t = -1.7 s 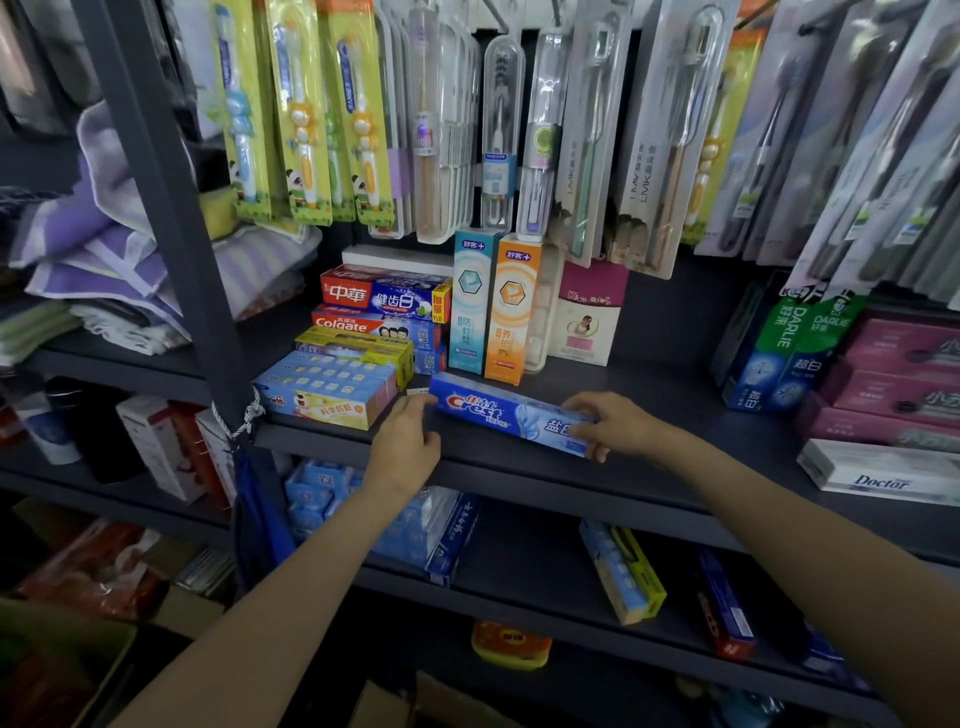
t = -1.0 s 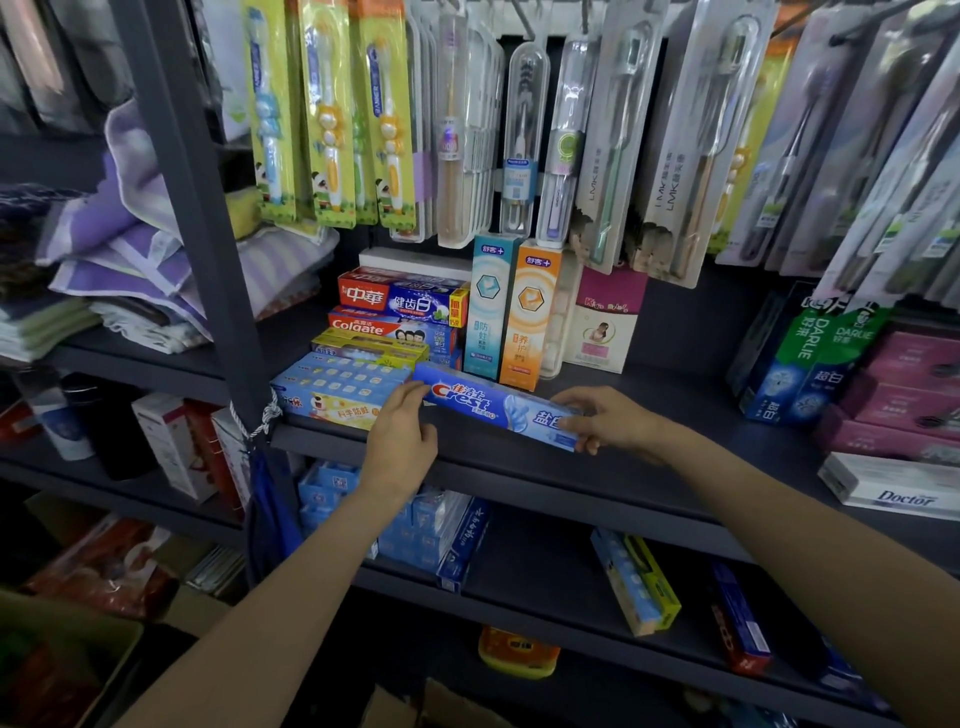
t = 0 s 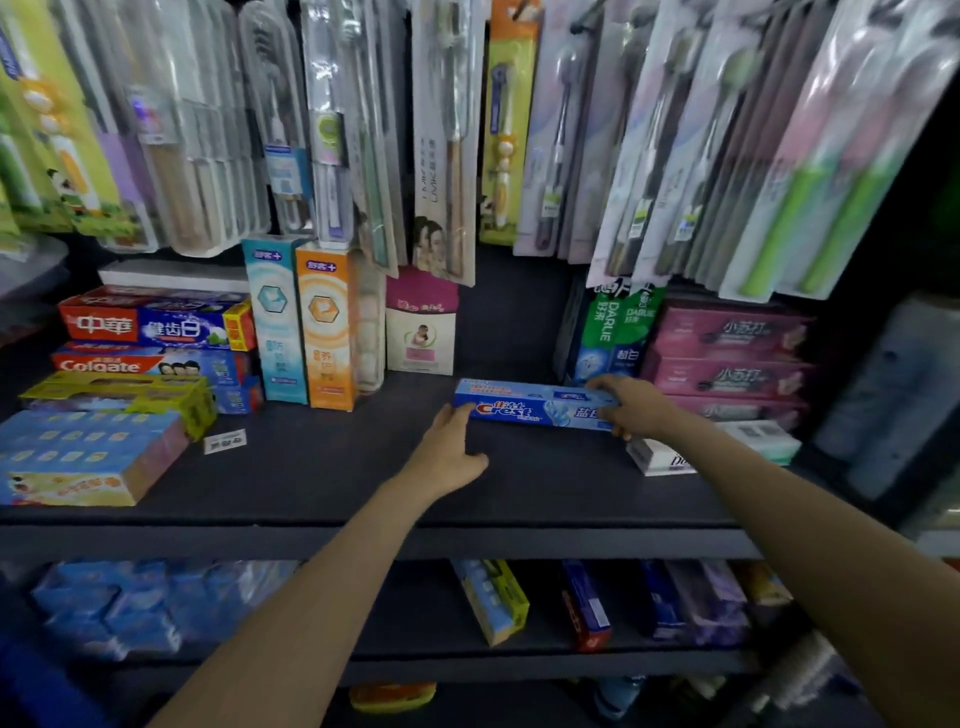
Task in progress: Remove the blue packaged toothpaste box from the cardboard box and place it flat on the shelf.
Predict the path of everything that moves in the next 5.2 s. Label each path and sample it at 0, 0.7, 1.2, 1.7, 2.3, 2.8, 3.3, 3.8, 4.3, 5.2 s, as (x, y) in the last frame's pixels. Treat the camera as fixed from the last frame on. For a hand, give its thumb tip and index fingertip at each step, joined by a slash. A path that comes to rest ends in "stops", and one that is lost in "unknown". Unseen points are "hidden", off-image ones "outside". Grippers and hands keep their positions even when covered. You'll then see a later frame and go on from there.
blue Crest toothpaste box: (537, 405) (518, 403) (469, 379) (459, 379) stops
blue Crest toothpaste box: hidden hidden hidden hidden outside outside outside (420, 431) (474, 408) (458, 348)
left hand: (485, 454)/(474, 393) (474, 423)/(468, 393) (436, 402)/(423, 369) (415, 431)/(423, 399) outside outside outside (327, 442)/(339, 411) (409, 404)/(409, 374) (395, 405)/(403, 358)
right hand: (604, 407)/(588, 387) (586, 407)/(573, 389) (535, 384)/(522, 364) (499, 422)/(470, 419) outside outside outside (514, 478)/(512, 433) (541, 418)/(538, 390) (485, 339)/(478, 318)

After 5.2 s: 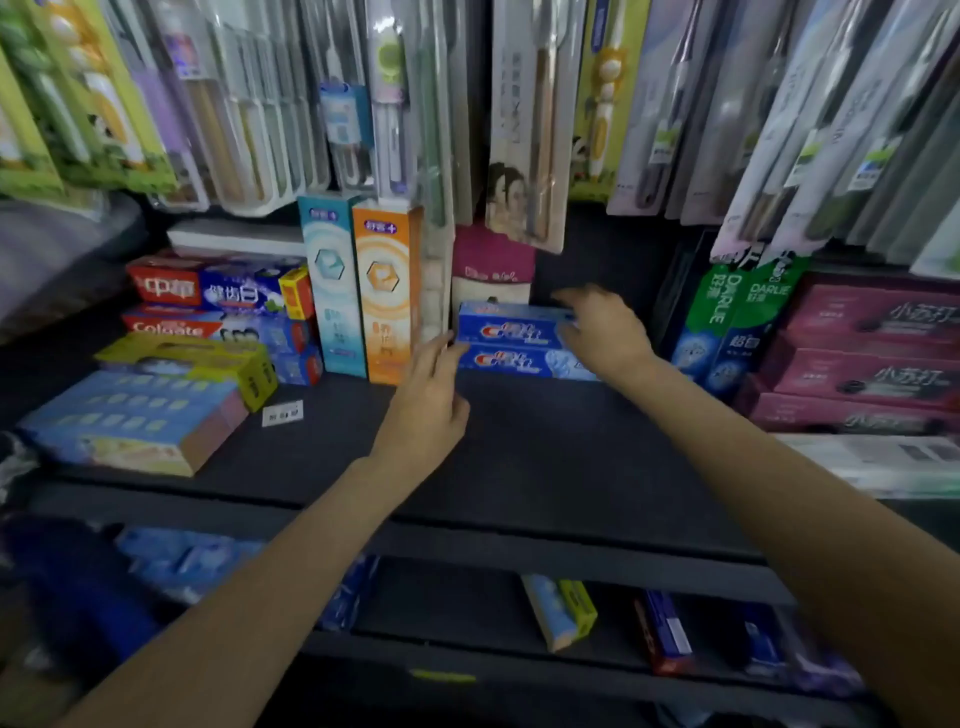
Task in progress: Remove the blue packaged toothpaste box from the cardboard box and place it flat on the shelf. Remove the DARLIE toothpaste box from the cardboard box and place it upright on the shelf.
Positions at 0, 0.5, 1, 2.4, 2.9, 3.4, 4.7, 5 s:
green and blue DARLIE toothpaste box: hidden hidden outside (698, 408) (762, 339) (769, 337) hidden hidden
left hand: (454, 393)/(465, 339) outside outside (704, 346)/(682, 308) (716, 386)/(722, 340) (732, 395)/(724, 343) outside outside
right hand: (563, 319)/(555, 293) outside outside (661, 412)/(724, 380) (738, 336)/(792, 328) (745, 336)/(802, 321) outside outside

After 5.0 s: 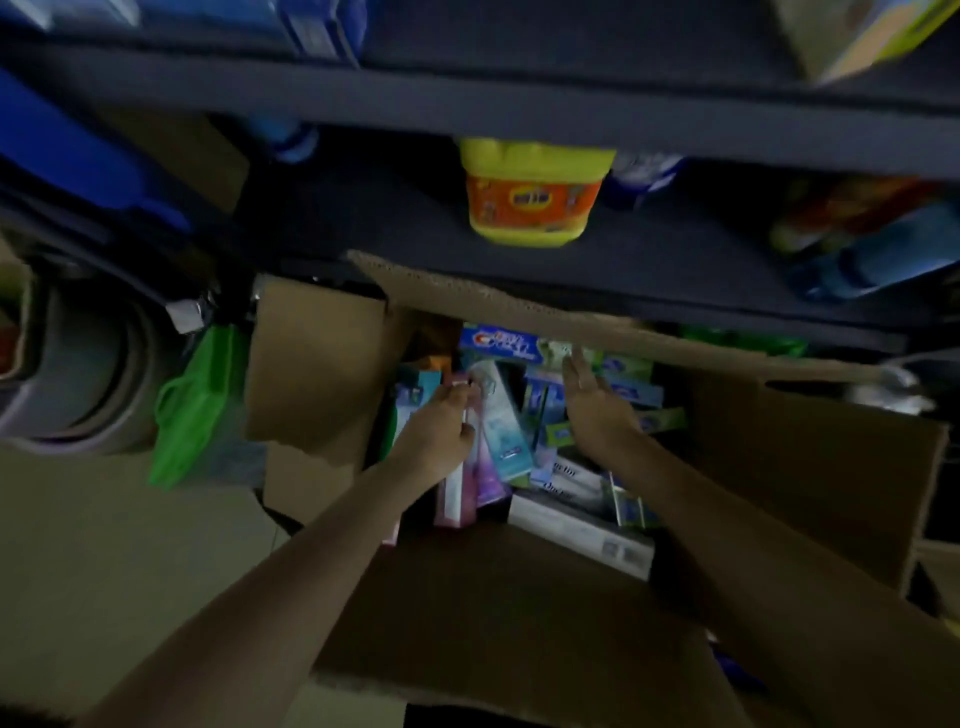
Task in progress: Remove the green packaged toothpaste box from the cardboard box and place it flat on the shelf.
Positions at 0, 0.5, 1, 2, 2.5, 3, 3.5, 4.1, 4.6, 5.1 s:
green Crest toothpaste box: (528, 348) (518, 374) (573, 157) hidden hidden hidden hidden hidden hidden hidden
green Crest toothpaste box: (642, 422) (642, 422) (642, 422) (642, 422) (642, 422) (642, 422) (642, 422) (613, 430) (498, 543) hidden
left hand: (467, 415)/(475, 383) (466, 399)/(475, 372) (313, 110)/outside unknown
right hand: (590, 405)/(569, 347) (544, 392)/(549, 363) (555, 281)/outside unknown

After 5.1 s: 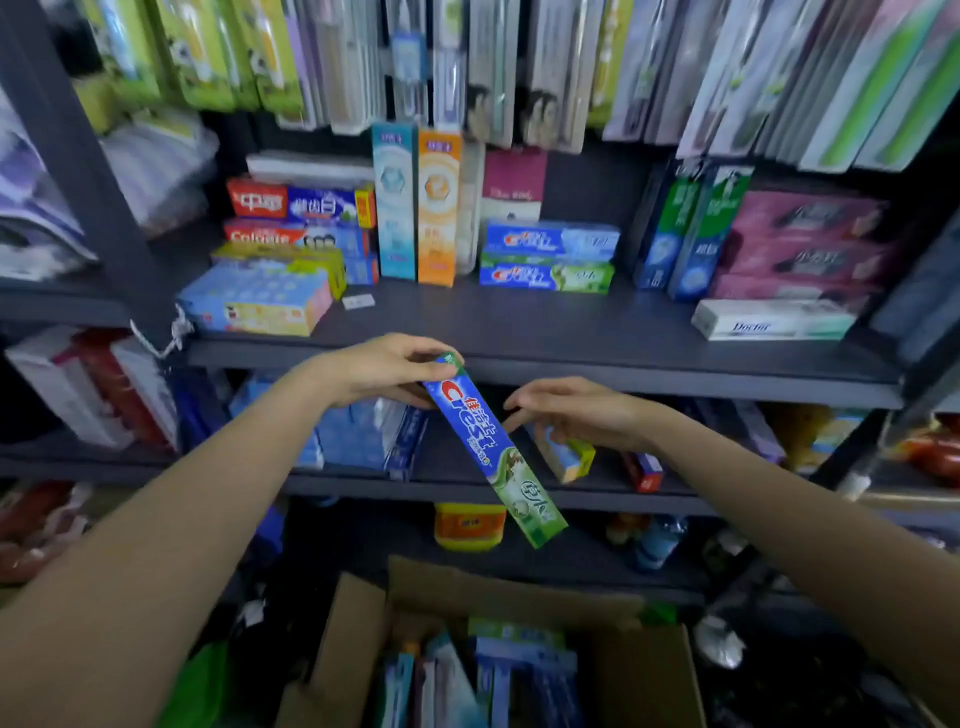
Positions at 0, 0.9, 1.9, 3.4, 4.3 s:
green Crest toothpaste box: (494, 450) (560, 236) hidden (549, 247) (549, 247)
blue Crest toothpaste box: (525, 654) (525, 654) (525, 654) (529, 404) (552, 255)
left hand: (456, 368)/(465, 366) (491, 242)/(487, 236) (481, 613)/(483, 579) (471, 344)/(481, 341) (466, 283)/(464, 262)
right hand: (515, 399)/(508, 410) (623, 258)/(629, 239) (559, 612)/(548, 614) (537, 343)/(528, 379) (584, 293)/(571, 258)

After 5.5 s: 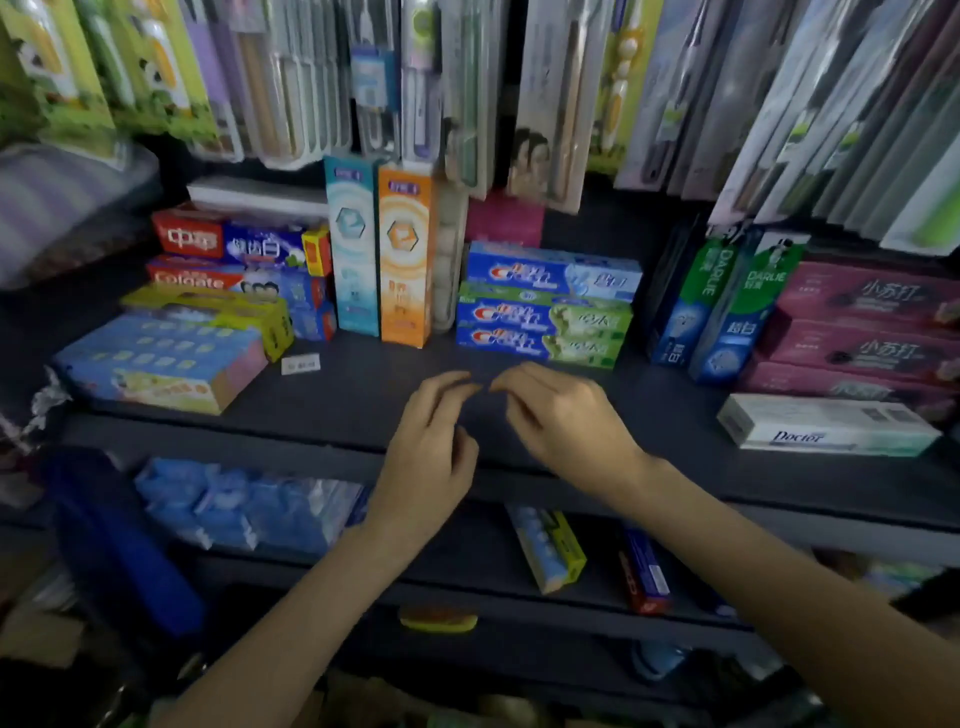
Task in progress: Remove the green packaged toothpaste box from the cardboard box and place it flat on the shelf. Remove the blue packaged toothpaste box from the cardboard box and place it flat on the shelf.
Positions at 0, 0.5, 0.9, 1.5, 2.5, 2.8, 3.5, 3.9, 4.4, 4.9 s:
blue Crest toothpaste box: outside outside outside outside (546, 460) (547, 403) (527, 379) (535, 367) stops
left hand: (462, 420)/(477, 379) outside outside outside (459, 437)/(466, 402) (491, 347)/(475, 288) (515, 369)/(520, 341) (491, 342)/(497, 313) (476, 379)/(487, 340) outside
right hand: (512, 391)/(499, 392) outside outside outside (559, 477)/(554, 408) (543, 399)/(549, 397) (585, 390)/(570, 349) (592, 375)/(579, 354) (553, 380)/(545, 372) outside

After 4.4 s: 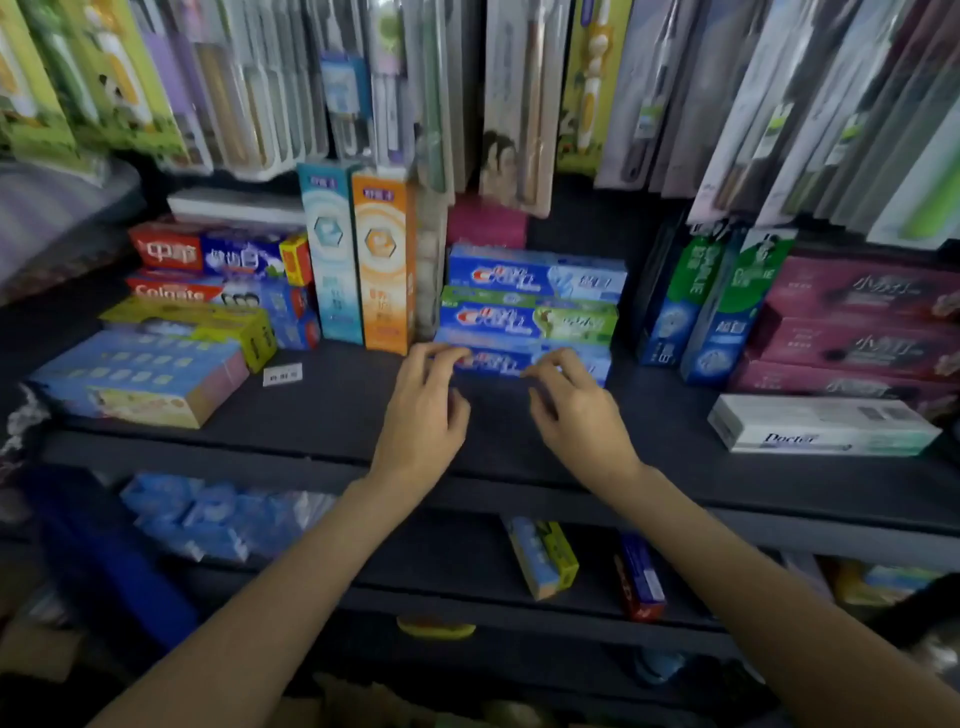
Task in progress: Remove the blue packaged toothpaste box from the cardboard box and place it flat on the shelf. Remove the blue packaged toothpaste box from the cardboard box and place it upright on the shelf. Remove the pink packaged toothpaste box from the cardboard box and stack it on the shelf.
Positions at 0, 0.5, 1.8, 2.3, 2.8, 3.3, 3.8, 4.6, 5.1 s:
light blue and white toothpaste box: outside outside (251, 551) (301, 295) (315, 270) (300, 266) hidden hidden (248, 315)
pink toothpaste box: outside outside outside outside outside outside outside outside (357, 725)
left hand: (455, 385)/(465, 345) outside (286, 606)/(314, 572) (301, 346)/(304, 309) (310, 340)/(303, 273) (279, 330)/(275, 288) outside outside (401, 652)/(409, 670)
right hand: (533, 384)/(526, 376) outside (309, 598)/(315, 569) (323, 346)/(347, 325) (337, 313)/(348, 305) (334, 308)/(351, 305) outside outside outside/(427, 672)

